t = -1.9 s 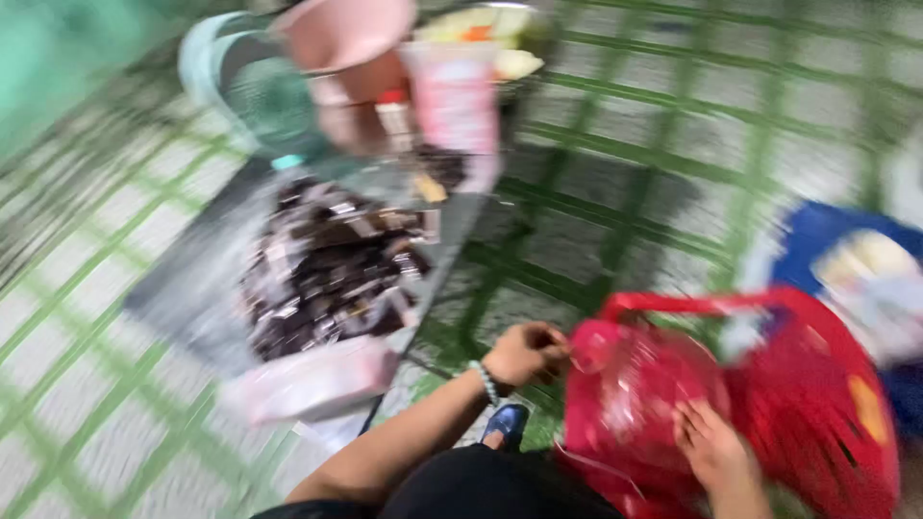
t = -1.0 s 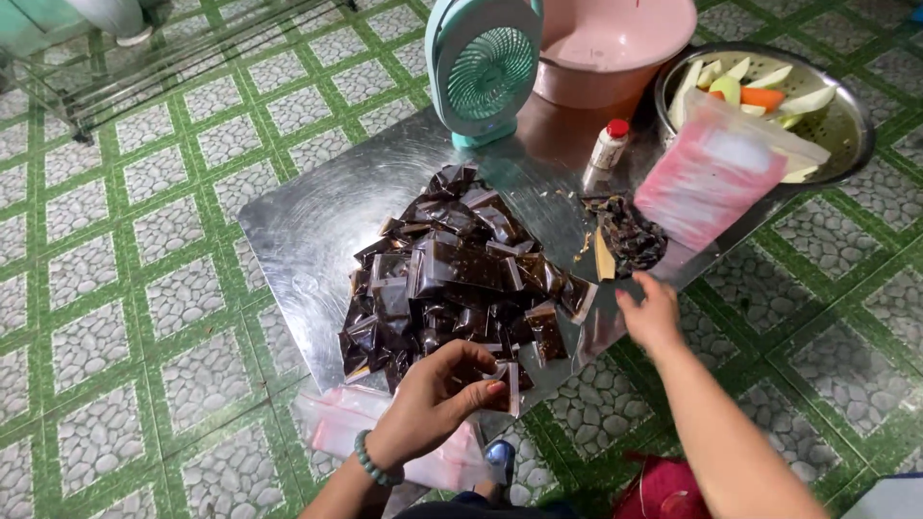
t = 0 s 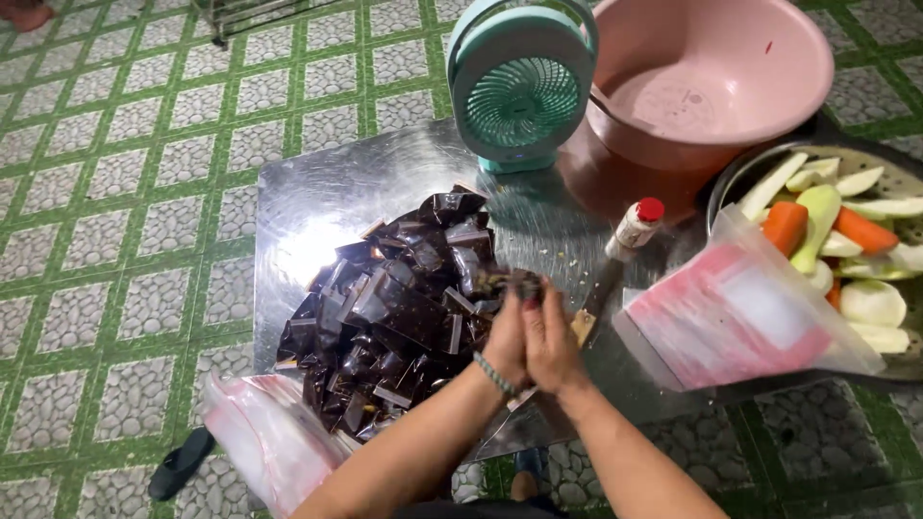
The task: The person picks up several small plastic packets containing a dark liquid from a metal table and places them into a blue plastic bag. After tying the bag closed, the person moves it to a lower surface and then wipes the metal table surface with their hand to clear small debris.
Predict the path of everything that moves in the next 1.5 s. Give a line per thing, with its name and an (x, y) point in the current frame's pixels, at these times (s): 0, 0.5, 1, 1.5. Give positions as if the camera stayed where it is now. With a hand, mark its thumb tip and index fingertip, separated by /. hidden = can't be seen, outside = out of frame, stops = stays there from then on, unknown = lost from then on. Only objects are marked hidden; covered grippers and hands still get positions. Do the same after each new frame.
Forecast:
dark patterned rag: (512, 285) (603, 197) (580, 243) (601, 400)
knife with wooden handle: (591, 310) (598, 301) (504, 436) (539, 323)
left hand: (514, 273)/(560, 287) (596, 358)/(570, 326) (498, 463)/(497, 446) (545, 339)/(538, 343)
right hand: (528, 303)/(535, 277) (606, 179)/(607, 171) (568, 264)/(571, 227) (603, 428)/(596, 410)

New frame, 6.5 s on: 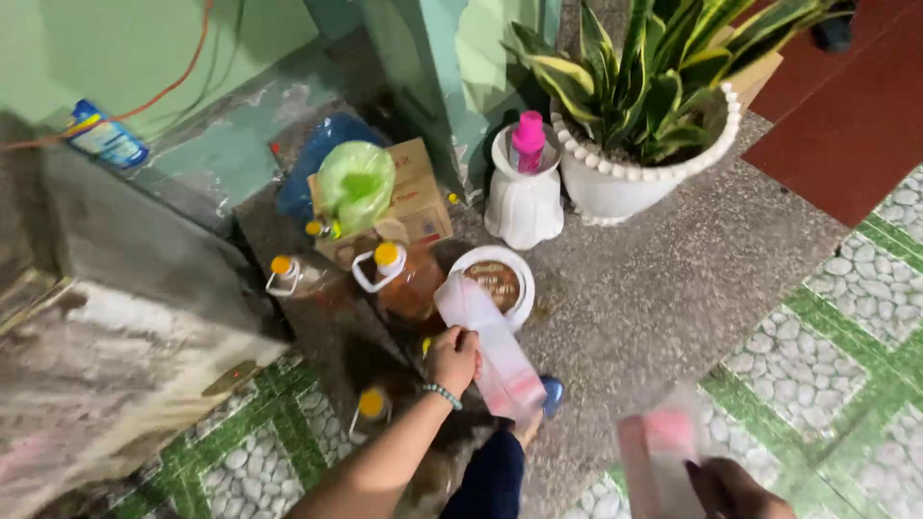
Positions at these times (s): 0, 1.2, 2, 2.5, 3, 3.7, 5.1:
pack of clear and pink zip bags: (490, 346) (503, 281) hidden hidden hidden hidden hidden
left hand: (477, 333)/(479, 344) (523, 283)/(503, 286) outside outside unknown

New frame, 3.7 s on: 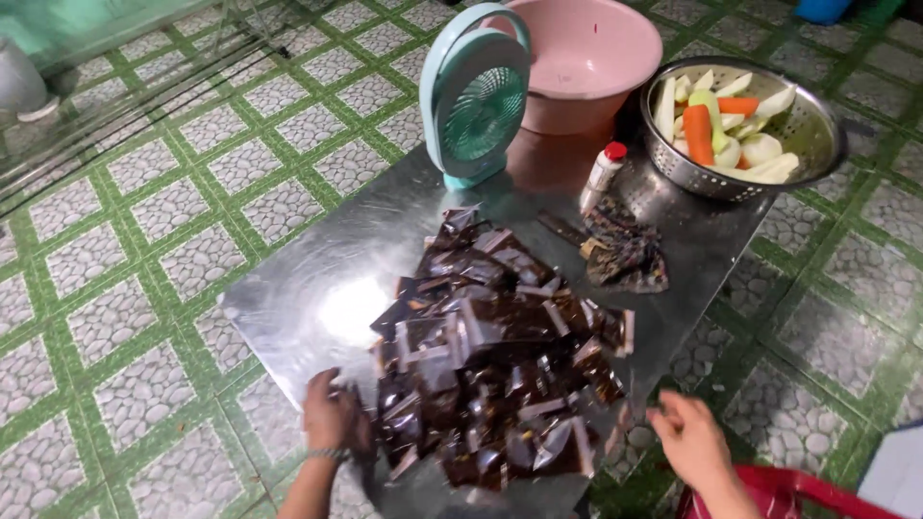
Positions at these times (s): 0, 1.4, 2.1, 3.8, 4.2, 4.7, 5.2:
knife with wooden handle: (574, 238) (621, 210) (658, 182) hidden hidden hidden hidden
left hand: (341, 392)/(335, 371) (608, 262)/(588, 249) (582, 219)/(558, 216) unknown
right hand: (650, 412)/(661, 392) (624, 260)/(619, 225) (689, 215)/(674, 210) outside outside outside outside

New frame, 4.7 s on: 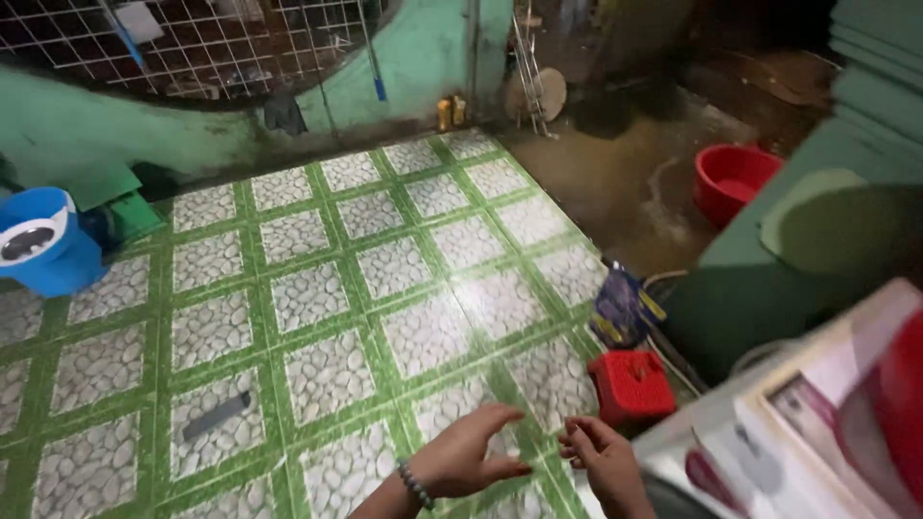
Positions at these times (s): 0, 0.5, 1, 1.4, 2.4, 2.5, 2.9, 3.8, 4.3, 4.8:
left hand: (524, 474)/(522, 415) (480, 239)/(478, 230) (496, 150)/(509, 152) (511, 92)/(512, 92) (575, 66)/(564, 70) (576, 63)/(565, 68) (572, 27)/(559, 28) outside outside outside
right hand: (572, 430)/(563, 425) (512, 243)/(507, 246) (536, 221)/(534, 224) (532, 124)/(528, 128) (595, 90)/(590, 94) (598, 80)/(593, 84) (594, 34)/(589, 37) outside outside outside

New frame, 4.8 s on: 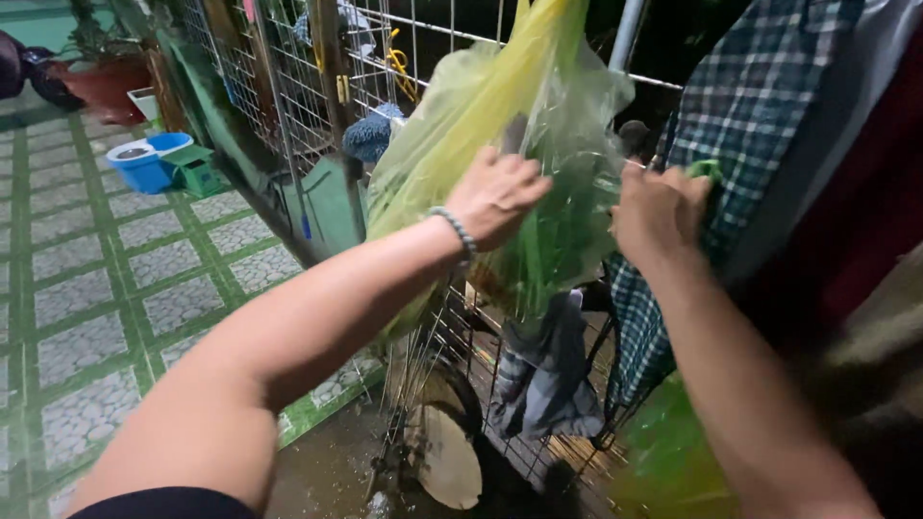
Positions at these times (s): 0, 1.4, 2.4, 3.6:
large yellow plastic bag: (447, 166) (463, 179) (475, 234) (443, 227)
green plastic bag: (555, 223) (522, 252) (536, 246) (536, 246)
translucent white plastic bag: (574, 144) (574, 126) (582, 146) (554, 129)
left hand: (520, 192)/(539, 182) (560, 155)/(536, 144) (523, 131)/(520, 136) (531, 153)/(524, 152)
right hand: (615, 191)/(630, 176) (529, 240)/(542, 194) (623, 189)/(626, 163) (565, 170)/(555, 136)

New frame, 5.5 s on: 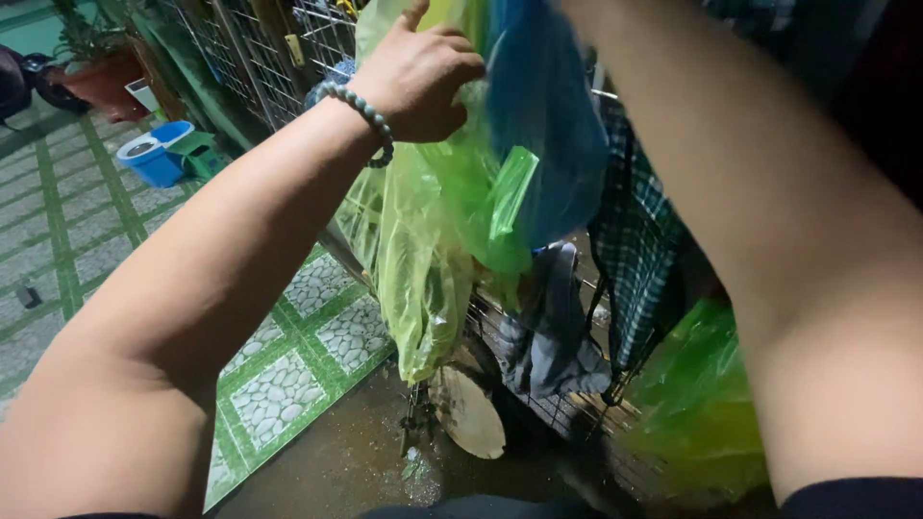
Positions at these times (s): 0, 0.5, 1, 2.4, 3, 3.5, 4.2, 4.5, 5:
blue plastic bag: hidden hidden (535, 468) (143, 514) (218, 368) (166, 292) outside outside outside
large yellow plastic bag: (418, 231) (438, 215) (537, 133) hidden hidden hidden hidden hidden hidden
translucent white plastic bag: hidden (565, 127) (666, 35) hidden hidden hidden hidden hidden hidden
left hand: (452, 104)/(481, 79) (511, 136)/(540, 42) (560, 349)/(571, 328) unknown

